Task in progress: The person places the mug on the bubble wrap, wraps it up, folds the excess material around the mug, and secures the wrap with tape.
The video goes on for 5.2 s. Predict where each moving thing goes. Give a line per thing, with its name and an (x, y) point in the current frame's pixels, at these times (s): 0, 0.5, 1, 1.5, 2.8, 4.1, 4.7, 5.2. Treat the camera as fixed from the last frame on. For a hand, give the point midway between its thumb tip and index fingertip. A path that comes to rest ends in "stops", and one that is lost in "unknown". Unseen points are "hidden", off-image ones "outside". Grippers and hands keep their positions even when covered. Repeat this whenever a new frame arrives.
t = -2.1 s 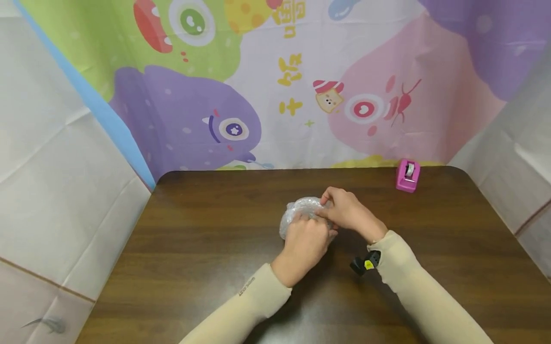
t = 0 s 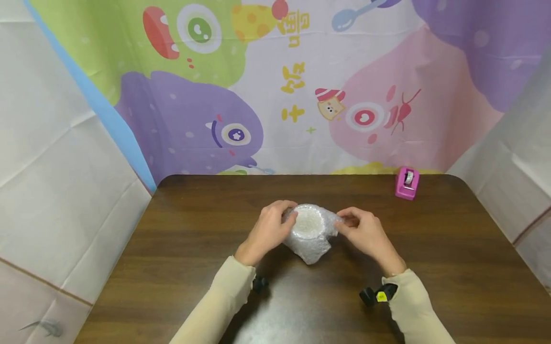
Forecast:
bubble-wrapped white mug: (309, 231) (302, 232) (294, 229) (295, 229) (294, 229) (282, 232) stops
left hand: (293, 208) (285, 205) (277, 207) (286, 212) (296, 242) (254, 228) (261, 228) (262, 230)
right hand: (331, 218) (325, 231) (311, 242) (310, 229) (301, 211) (294, 240) (293, 230) (291, 230)

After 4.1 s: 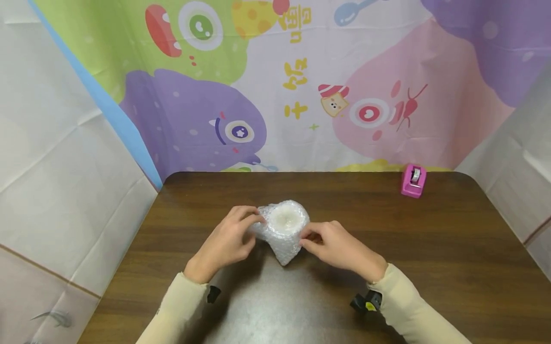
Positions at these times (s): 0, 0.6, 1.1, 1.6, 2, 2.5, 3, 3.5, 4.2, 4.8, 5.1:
bubble-wrapped white mug: (284, 229) (285, 230) (285, 230) (281, 226) (274, 220) (272, 218) (265, 213) (259, 208) (258, 206) (253, 201) (251, 198)
left hand: (256, 226) (263, 225) (265, 227) (260, 224) (250, 220) (243, 215) (236, 211) (233, 205) (236, 207) (231, 198) (230, 196)
right hand: (296, 238) (296, 228) (294, 228) (289, 225) (283, 219) (280, 216) (271, 212) (268, 206) (265, 203) (262, 198) (260, 196)

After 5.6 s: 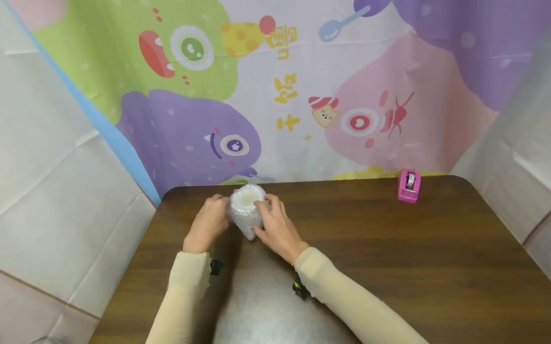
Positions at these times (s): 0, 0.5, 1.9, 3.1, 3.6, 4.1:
bubble-wrapped white mug: (247, 208) (246, 208) (240, 200) (236, 196) stops
right hand: (253, 211) (253, 211) (246, 205) (245, 200) stops

